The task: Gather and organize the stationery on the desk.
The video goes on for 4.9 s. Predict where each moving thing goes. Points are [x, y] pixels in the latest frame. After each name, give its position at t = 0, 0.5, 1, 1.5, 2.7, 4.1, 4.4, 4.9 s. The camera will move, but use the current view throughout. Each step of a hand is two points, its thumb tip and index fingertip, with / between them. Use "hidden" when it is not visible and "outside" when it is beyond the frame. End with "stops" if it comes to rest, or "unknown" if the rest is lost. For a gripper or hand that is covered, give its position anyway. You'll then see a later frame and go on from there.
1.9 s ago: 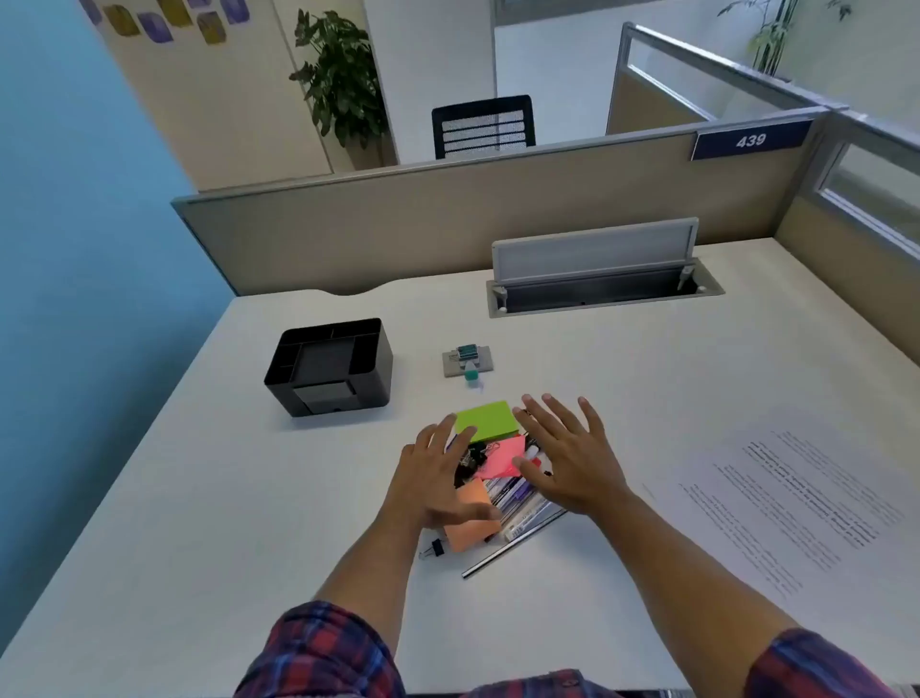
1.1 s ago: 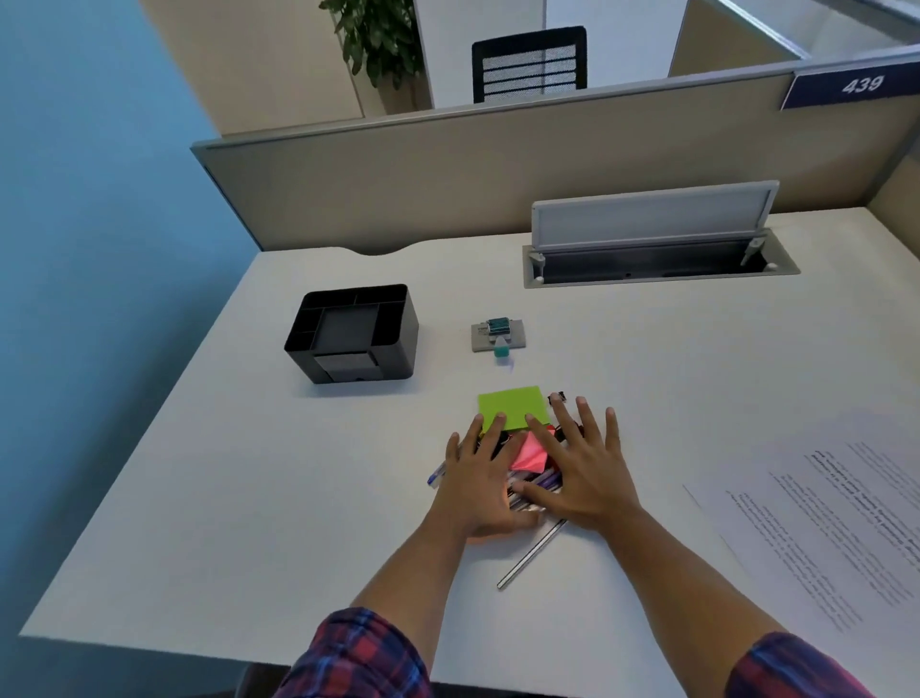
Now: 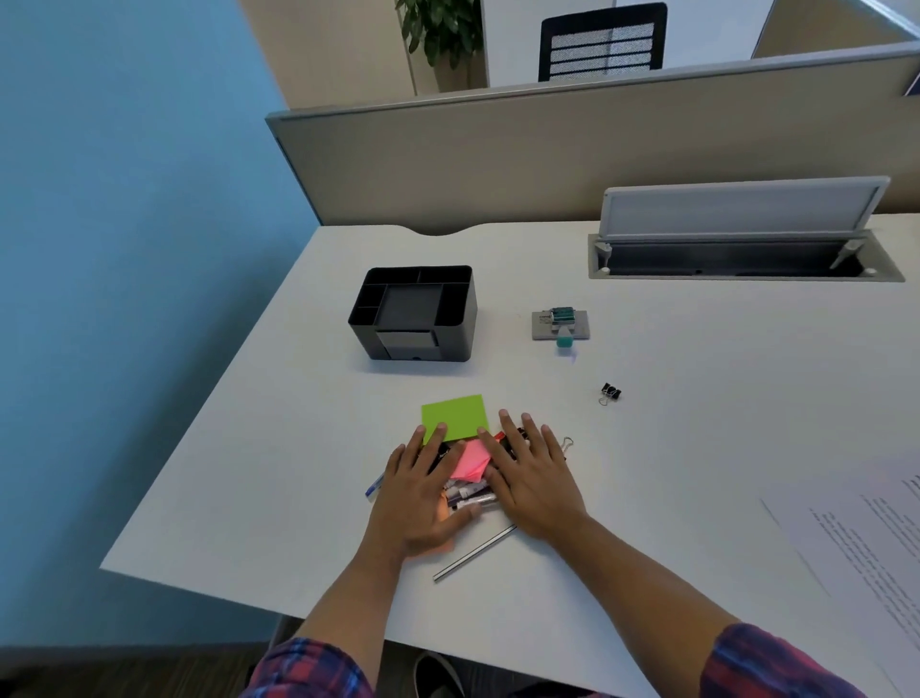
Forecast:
green sticky note pad: [454, 419] [405, 406] [411, 399] stops
pink sticky note pad: [471, 461] [430, 446] [437, 429] [464, 433] [474, 445] [474, 453] [477, 452] [475, 464]
orange sticky note pad: [443, 514] [395, 511] [376, 506] [376, 506] [376, 506] [376, 506] [376, 506] [329, 523]
bunch of pens, markers and binder clips: [469, 488] [438, 464] [429, 459] [420, 449] [424, 449] [417, 448] [413, 447] [430, 442]
silver pen: [477, 551] [453, 553] [458, 539] [512, 494] [505, 506] [512, 504] [504, 496] [457, 465]
black binder clip: [609, 393] [609, 393] [609, 393] [609, 393] hidden [520, 449] [520, 449] [529, 441]
left hand: [477, 503]/[461, 441] [426, 475]/[416, 431] [477, 496]/[459, 425] [517, 504]/[508, 452] [493, 487]/[501, 466] [499, 508]/[497, 497] [487, 495]/[488, 485] [415, 427]/[402, 414]
right hand: [491, 466]/[487, 428] [460, 511]/[453, 448] [482, 477]/[474, 433] [557, 438]/[567, 401] [520, 457]/[510, 423] [520, 454]/[520, 408] [520, 454]/[519, 409] [502, 490]/[498, 422]

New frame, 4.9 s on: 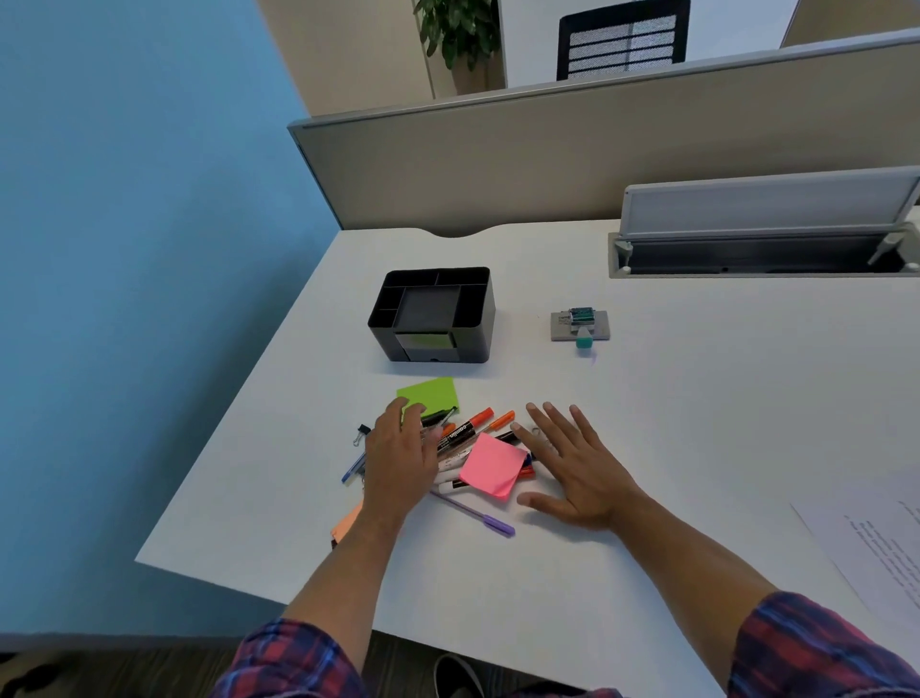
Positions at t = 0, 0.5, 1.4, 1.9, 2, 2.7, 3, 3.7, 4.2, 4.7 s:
green sticky note pad: [428, 397] [428, 397] [436, 379] [434, 376] [431, 373] [422, 391] [414, 398] stops
pink sticky note pad: [493, 466] [493, 465] [485, 435] [442, 439] [440, 436] [421, 459] [413, 469] [417, 478] [416, 468] [416, 462]
orange sticky note pad: [349, 522] [369, 512] [401, 496] [389, 488] [389, 487] [330, 509] [323, 512] [326, 501] [330, 499] [342, 496]
bunch of pens, markers and binder clips: [448, 443] [433, 448] [439, 438] [416, 438] [414, 437] [398, 449] [390, 451] [392, 442] stops
silver pen: [475, 467] [431, 439] [437, 428] [416, 436] [411, 437] [383, 448] [373, 452] stops
purple pen: [477, 515] [452, 502] [459, 483] [444, 523] [444, 523] [407, 538] [402, 534] hidden hidden [381, 496]
left hand: [434, 429]/[420, 416] [417, 490]/[386, 455] [403, 493]/[367, 469] [433, 494]/[393, 454] [435, 493]/[393, 451] [371, 491]/[361, 460] [362, 493]/[353, 465] [378, 482]/[351, 468] [409, 495]/[383, 470] [502, 411]/[499, 399]
right hand: [520, 493]/[516, 424] [512, 523]/[474, 506] [487, 469]/[476, 419] [442, 473]/[429, 427] [436, 465]/[425, 420] [415, 449]/[415, 407] [408, 460]/[405, 419] [417, 499]/[414, 447] [427, 506]/[420, 454] [532, 445]/[530, 420]

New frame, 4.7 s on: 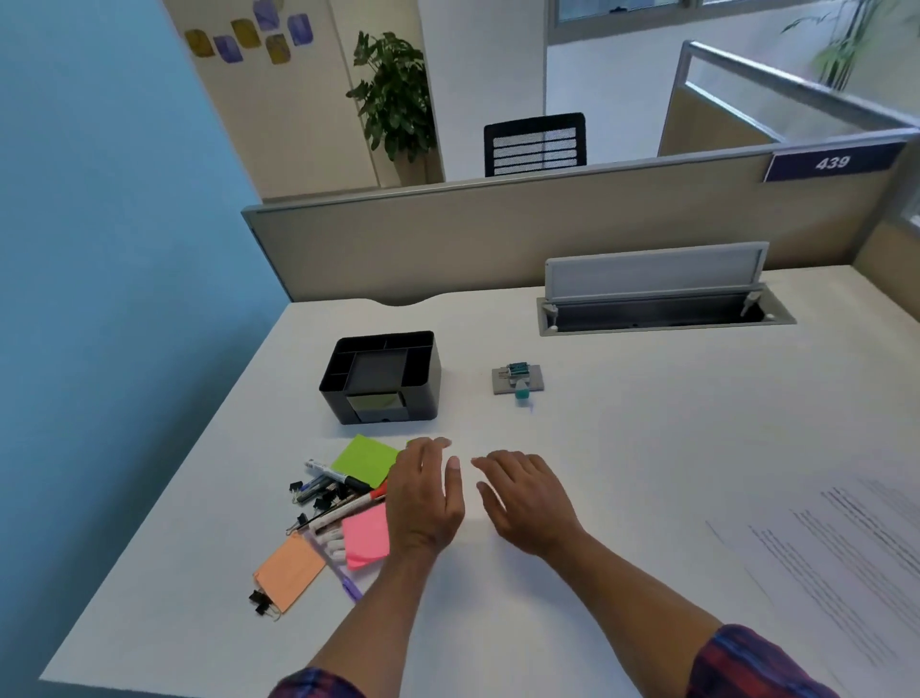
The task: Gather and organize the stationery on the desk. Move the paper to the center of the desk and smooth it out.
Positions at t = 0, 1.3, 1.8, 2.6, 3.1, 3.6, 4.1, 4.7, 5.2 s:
printed sheet of paper: [841, 568] [889, 559] [846, 544] [686, 490] [598, 399] [590, 426] [589, 516] [580, 527] [569, 547]
left hand: [449, 459]/[446, 448] [795, 553]/[744, 495] [767, 520]/[748, 508] [604, 436]/[603, 438] [514, 423]/[513, 430] [518, 445]/[518, 440] [534, 437]/[541, 438] [585, 532]/[562, 463] [547, 514]/[525, 451]
right hand: [479, 490]/[476, 467] [868, 557]/outside [868, 559]/outside [695, 450]/[724, 391] [660, 428]/[694, 422] [659, 447]/[666, 428] [604, 462]/[604, 412] [609, 486]/[629, 432] [593, 515]/[589, 459]

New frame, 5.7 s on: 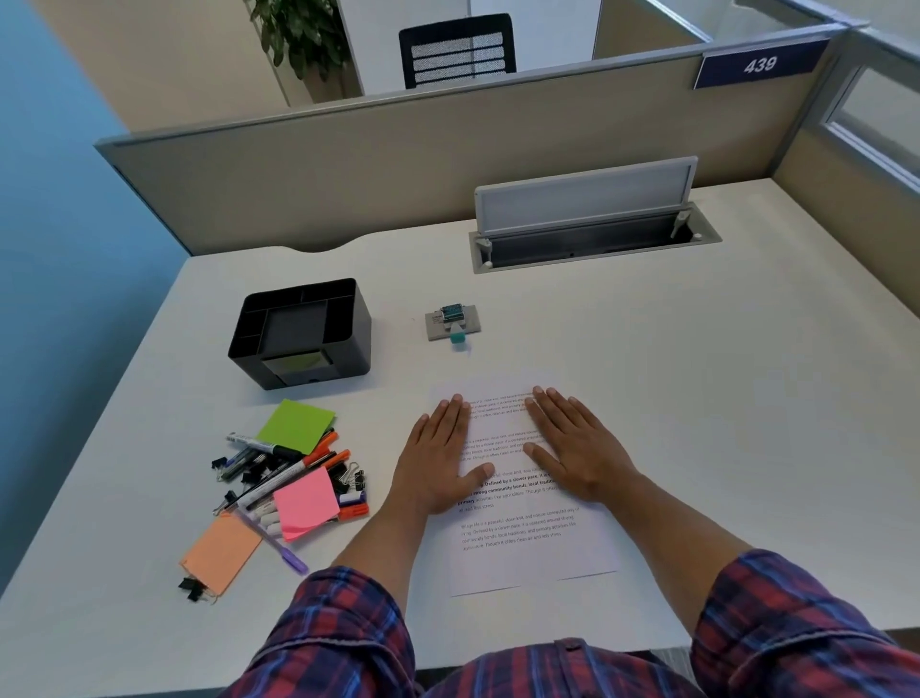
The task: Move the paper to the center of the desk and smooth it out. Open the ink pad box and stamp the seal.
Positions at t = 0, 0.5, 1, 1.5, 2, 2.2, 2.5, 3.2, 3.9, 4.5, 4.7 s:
teal rubber stamp: [454, 322] [454, 322] [454, 322] [451, 316] [454, 310] [459, 287] [469, 284] [464, 290] [470, 276] [476, 268] [481, 264]
left hand: [490, 462]/[464, 402] [484, 445]/[467, 404] [434, 359]/[415, 333] [440, 338]/[427, 306] [444, 336]/[432, 313] [441, 339]/[430, 313] [440, 339]/[425, 313] [439, 342]/[426, 316] [439, 342]/[424, 324] [438, 345]/[427, 316] [439, 344]/[430, 312]
right hand: [532, 441]/[535, 395] [530, 442]/[531, 400] [472, 360]/[473, 338] [442, 336]/[446, 327] [444, 317]/[447, 320] [465, 295]/[457, 295] [460, 300]/[458, 289] [464, 337]/[459, 307] [461, 294]/[461, 285] [470, 279]/[470, 273] [476, 275]/[476, 268]

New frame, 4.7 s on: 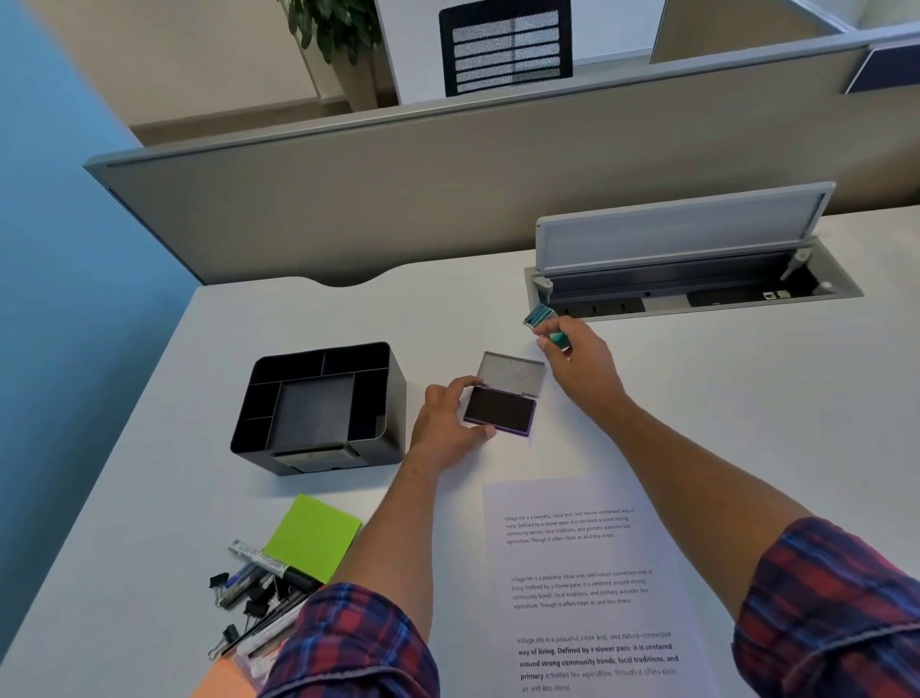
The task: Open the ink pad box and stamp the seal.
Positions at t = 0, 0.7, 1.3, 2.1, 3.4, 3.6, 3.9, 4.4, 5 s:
teal rubber stamp: [548, 325] [529, 362] [505, 372] hidden [501, 401] [545, 354] [538, 336] [518, 337] [520, 359]
right hand: [542, 340]/[542, 330] [506, 366]/[523, 357] [493, 368]/[504, 364] [488, 375]/[502, 373] [494, 374]/[507, 390] [516, 345]/[529, 356] [522, 350]/[529, 337] [507, 353]/[510, 338] [513, 385]/[514, 366]

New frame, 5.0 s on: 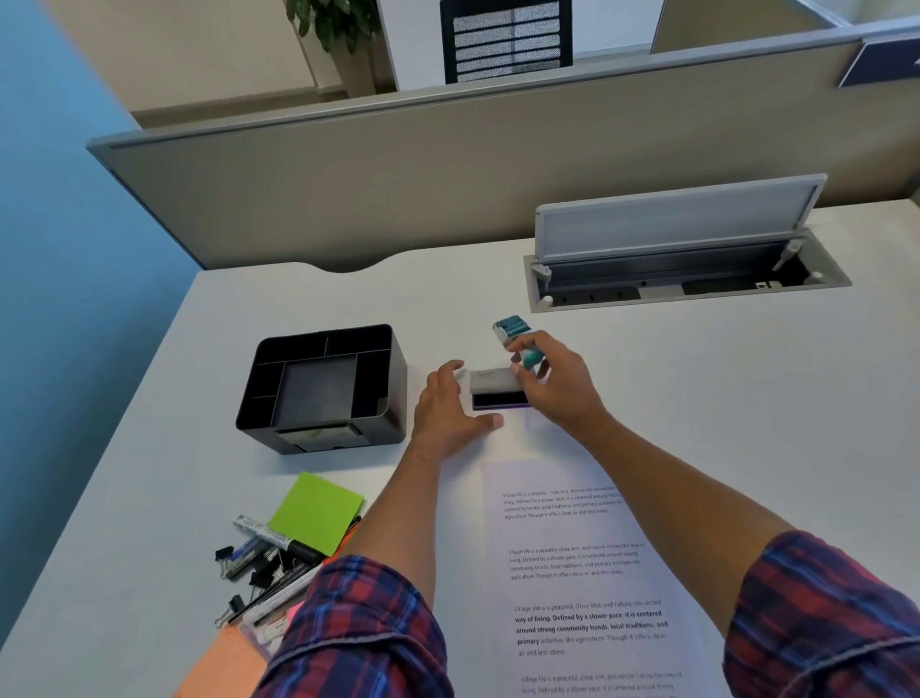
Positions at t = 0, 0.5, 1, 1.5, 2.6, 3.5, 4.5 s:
teal rubber stamp: [519, 341] [517, 362] [534, 364] [561, 433] [610, 534] hidden hidden
left hand: [501, 417]/[462, 365] [490, 397]/[472, 361] [500, 414]/[456, 366] [536, 462]/[519, 427] [579, 552]/[585, 546] [621, 658]/[567, 520] [595, 578]/[564, 493]
right hand: [512, 367]/[513, 349] [527, 400]/[515, 376] [535, 391]/[530, 377] [540, 435]/[555, 430] [608, 527]/[623, 544] [627, 522]/[665, 564] [631, 622]/[694, 683]

